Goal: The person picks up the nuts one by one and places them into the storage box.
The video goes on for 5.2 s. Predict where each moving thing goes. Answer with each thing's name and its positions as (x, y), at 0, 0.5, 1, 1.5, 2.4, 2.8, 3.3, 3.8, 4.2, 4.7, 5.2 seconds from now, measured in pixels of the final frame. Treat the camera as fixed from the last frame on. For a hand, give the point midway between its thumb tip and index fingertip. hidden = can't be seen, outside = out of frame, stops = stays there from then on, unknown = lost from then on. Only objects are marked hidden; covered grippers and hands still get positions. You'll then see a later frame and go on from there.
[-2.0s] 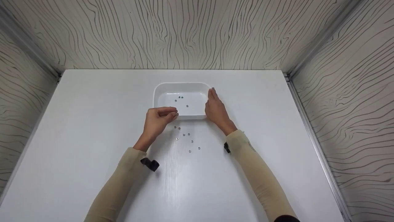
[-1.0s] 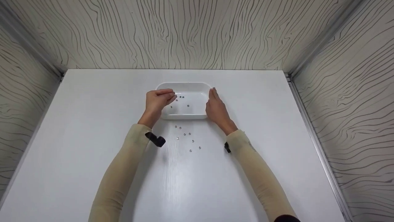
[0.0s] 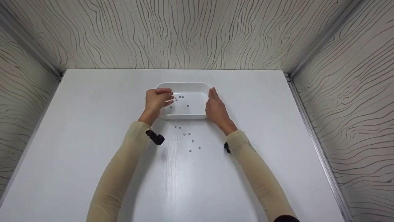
left hand: (176, 98) (180, 100) (185, 108) (185, 119) (179, 133) (179, 133) (177, 135) (178, 137) (178, 137) (175, 135) (183, 133)

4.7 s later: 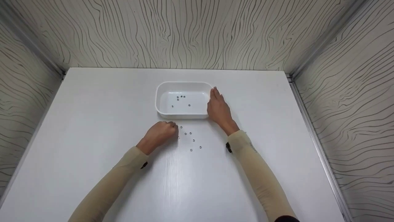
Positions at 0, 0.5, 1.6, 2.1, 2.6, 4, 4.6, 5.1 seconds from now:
small metal nut: hidden (180, 127) (183, 109) (182, 102) (182, 99) hidden hidden (178, 110)
left hand: (176, 134) (184, 132) (188, 114) (186, 106) (186, 102) (188, 105) (191, 115) (188, 127)

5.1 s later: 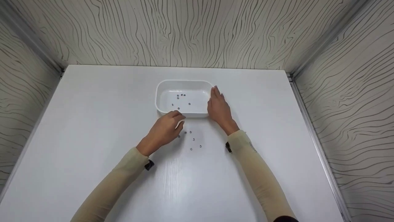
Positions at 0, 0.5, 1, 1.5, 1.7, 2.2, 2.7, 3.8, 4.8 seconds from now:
small metal nut: (179, 136) hidden hidden hidden hidden hidden hidden (182, 133) (187, 118)
left hand: (189, 126) (186, 133) (183, 140) (180, 143) (179, 144) (180, 145) (180, 145) (182, 139) (191, 125)

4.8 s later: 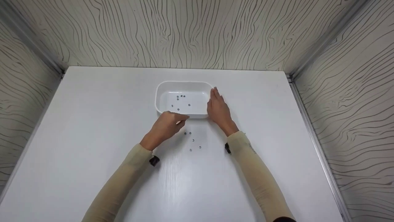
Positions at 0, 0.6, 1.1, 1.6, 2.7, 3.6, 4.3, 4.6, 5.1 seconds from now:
small metal nut: (187, 119) (186, 109) (187, 102) (184, 100) stops
left hand: (191, 125) (191, 116) (191, 106) (188, 104) (186, 102) (192, 114) (190, 128) (186, 132) (183, 132)

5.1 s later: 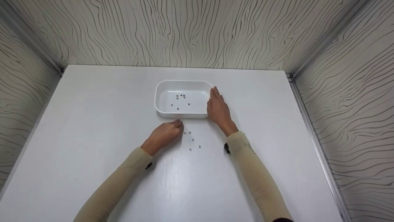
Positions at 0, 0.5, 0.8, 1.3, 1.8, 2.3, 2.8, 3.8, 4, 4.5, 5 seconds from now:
small metal nut: hidden hidden hidden hidden hidden hidden (186, 122) (184, 101) (184, 99) (181, 96) (182, 108)
left hand: (183, 132) (182, 134) (181, 136) (181, 138) (181, 135) (182, 130) (189, 128) (188, 106) (187, 103) (185, 100) (184, 98)

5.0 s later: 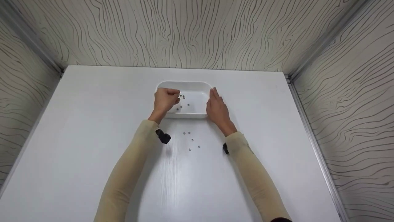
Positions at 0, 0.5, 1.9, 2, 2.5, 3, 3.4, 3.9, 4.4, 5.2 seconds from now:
left hand: (184, 98) (180, 95) (163, 97) stops
right hand: (215, 100) (215, 100) (206, 129) (206, 132) (201, 148) (204, 155) (206, 155) (205, 155) stops

